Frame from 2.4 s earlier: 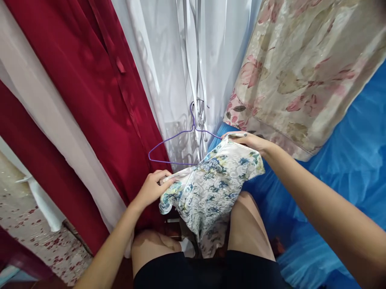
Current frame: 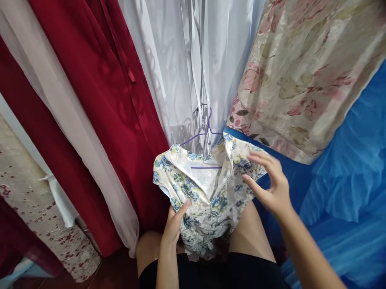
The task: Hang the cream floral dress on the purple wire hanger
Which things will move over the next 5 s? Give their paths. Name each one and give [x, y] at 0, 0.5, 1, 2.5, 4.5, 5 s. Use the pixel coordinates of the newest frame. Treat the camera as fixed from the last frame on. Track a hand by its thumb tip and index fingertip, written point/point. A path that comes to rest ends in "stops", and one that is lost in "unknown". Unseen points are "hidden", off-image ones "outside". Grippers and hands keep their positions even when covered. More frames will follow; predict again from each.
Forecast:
cream floral dress: [206, 201] [206, 198] [214, 187] [223, 194] [200, 195] [223, 195]
left hand: [187, 200]/[183, 191] [189, 201]/[180, 194] [222, 212]/[225, 212] unknown
right hand: [244, 176]/[246, 165] [213, 200]/[215, 214] [223, 194]/[223, 207] [227, 185]/[224, 190] [236, 179]/[224, 162] unknown

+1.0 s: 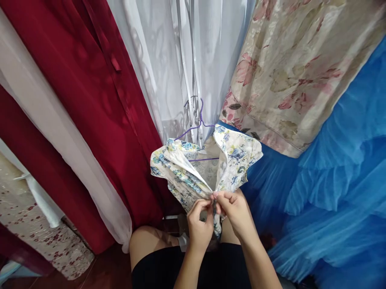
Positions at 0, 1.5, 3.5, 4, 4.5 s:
cream floral dress: [204, 183] [212, 190] [189, 191] [213, 190] [206, 189]
right hand: [212, 190]/[212, 203] [216, 181]/[214, 186] [226, 174]/[214, 158] unknown

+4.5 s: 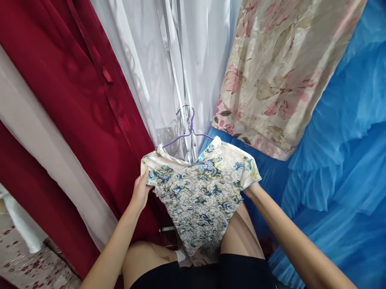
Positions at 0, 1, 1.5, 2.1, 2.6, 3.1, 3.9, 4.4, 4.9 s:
cream floral dress: [202, 197] hidden hidden [182, 198] [182, 198] [187, 192] [183, 192] [185, 188] [198, 194]
purple wire hanger: [192, 143] hidden hidden [183, 146] [179, 145] stops
right hand: [235, 160]/[226, 160] outside [296, 271]/[251, 248] [204, 213]/[206, 217] [197, 211]/[202, 221] [188, 172]/[197, 183] [186, 154]/[192, 159] [185, 169]/[193, 174] [210, 184]/[210, 191]

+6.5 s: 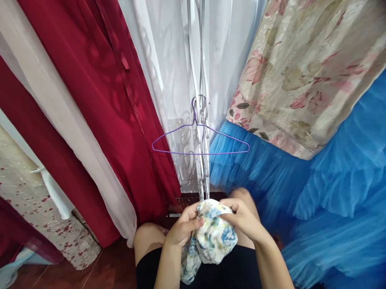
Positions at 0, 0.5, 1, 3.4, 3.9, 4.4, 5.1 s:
cream floral dress: [210, 237] [228, 182] [204, 187] [163, 234] [200, 196] [204, 192] [202, 187]
purple wire hanger: [198, 139] [198, 139] [198, 139] [142, 186] [212, 137] [206, 139] [208, 136]
left hand: [205, 219]/[212, 207] [203, 195]/[198, 201] [168, 163]/[166, 167] [163, 138]/[175, 147] unknown
right hand: [216, 217]/[215, 217] [254, 129]/[254, 132] [231, 135]/[226, 133] [188, 170]/[185, 167] [263, 153]/[260, 157] [262, 144]/[260, 153] [210, 193]/[209, 202]

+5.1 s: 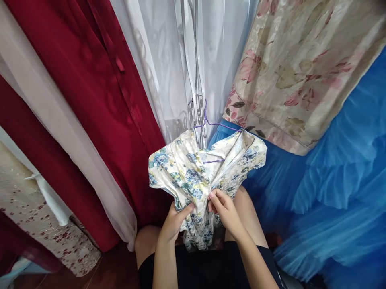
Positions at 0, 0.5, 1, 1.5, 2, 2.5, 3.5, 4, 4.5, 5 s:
cream floral dress: [202, 186] [205, 186] [207, 185] [210, 179] [207, 182] [209, 186] [223, 189] [254, 212] [230, 228] [248, 244]
left hand: [194, 203]/[191, 193] [197, 205]/[193, 192] [174, 194]/[167, 190] [212, 201]/[213, 200] [214, 203]/[215, 204] [202, 161]/[202, 149] [182, 179]/[183, 182] [238, 199]/[244, 203] [225, 188]/[230, 190] [213, 232]/[206, 230]
right hand: [211, 192]/[210, 201] [212, 191]/[213, 193] [216, 195]/[221, 206] [211, 198]/[219, 211] [211, 155]/[218, 166] [213, 138]/[217, 146] [241, 182]/[242, 188] [234, 191]/[225, 193] [223, 202]/[230, 221] [260, 229]/[279, 238]

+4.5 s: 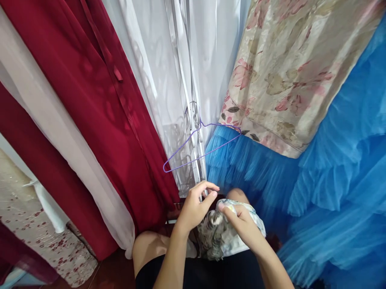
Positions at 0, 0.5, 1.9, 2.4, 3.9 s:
cream floral dress: [224, 233] [242, 249] [220, 198] [189, 191] [211, 192]
left hand: [219, 192]/[225, 194] [209, 237]/[202, 235] [201, 213]/[197, 214] [153, 153]/[156, 149] [153, 154]/[156, 155]
right hand: [217, 206]/[225, 226] [250, 232]/[270, 241] [223, 164]/[220, 158] [220, 164]/[216, 163] [247, 146]/[238, 153]

